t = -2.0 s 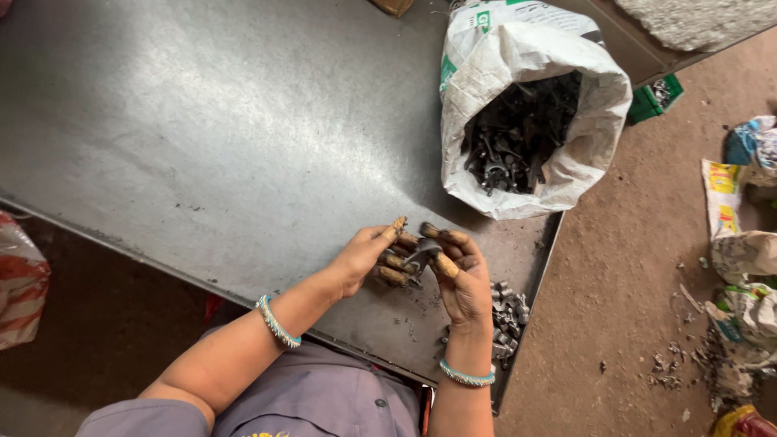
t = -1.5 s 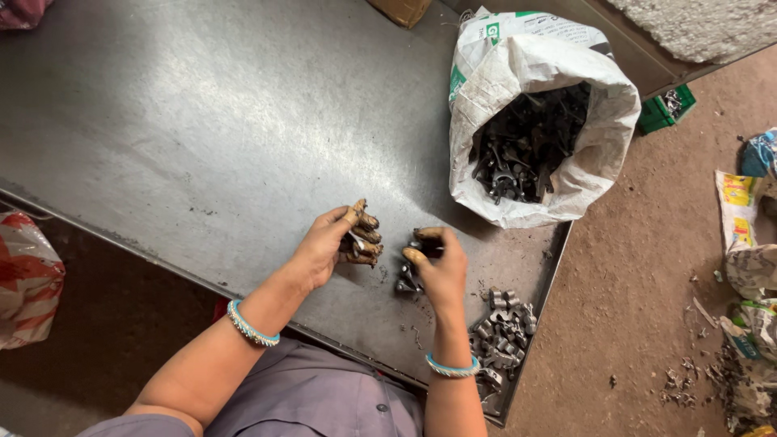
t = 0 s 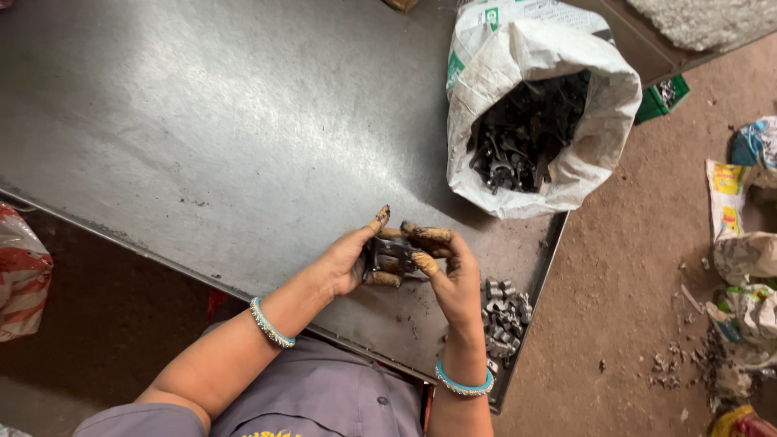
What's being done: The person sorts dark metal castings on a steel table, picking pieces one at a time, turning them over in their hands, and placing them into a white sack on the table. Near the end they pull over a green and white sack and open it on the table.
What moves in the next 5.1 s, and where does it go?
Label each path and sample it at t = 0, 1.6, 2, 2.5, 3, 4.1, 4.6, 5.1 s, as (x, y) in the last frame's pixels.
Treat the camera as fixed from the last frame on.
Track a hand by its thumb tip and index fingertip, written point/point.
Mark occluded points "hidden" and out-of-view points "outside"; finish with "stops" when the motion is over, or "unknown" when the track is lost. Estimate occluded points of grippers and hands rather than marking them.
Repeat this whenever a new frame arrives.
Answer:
bunch of dark metal castings: (395, 256) (532, 184) (402, 199) (463, 229) hidden (536, 160) (470, 418) hidden
green and white sack with maroon stripe: outside outside outside outside outside outside outside (53, 9)
left hand: (382, 215)/(404, 234) (471, 201)/(465, 191) (119, 202)/(97, 148) unknown
right hand: (420, 255)/(430, 236) (515, 178)/(531, 167) (390, 207)/(396, 191) (449, 222)/(453, 214) (535, 47)/(556, 42) (532, 161)/(544, 153) (475, 392)/(474, 398) (426, 361)/(424, 356)

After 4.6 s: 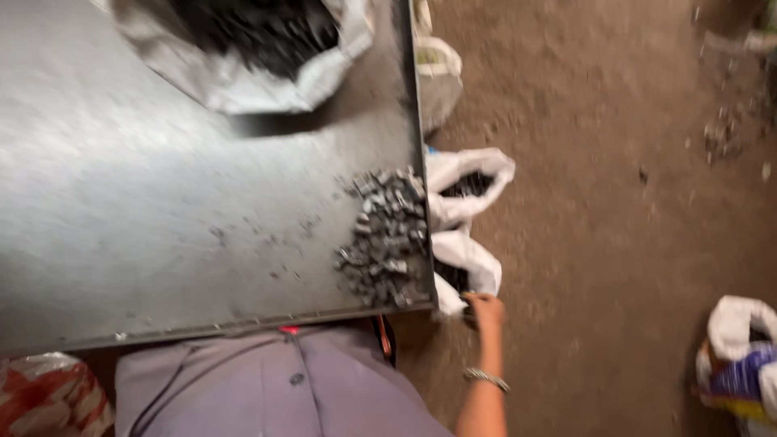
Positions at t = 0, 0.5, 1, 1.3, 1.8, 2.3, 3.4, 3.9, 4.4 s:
right hand: (464, 285)/(468, 290) (389, 285)/(393, 280) (275, 187)/(262, 163) (32, 135)/(3, 88) outside (18, 232)/outside (60, 165)/(33, 143) outside outside

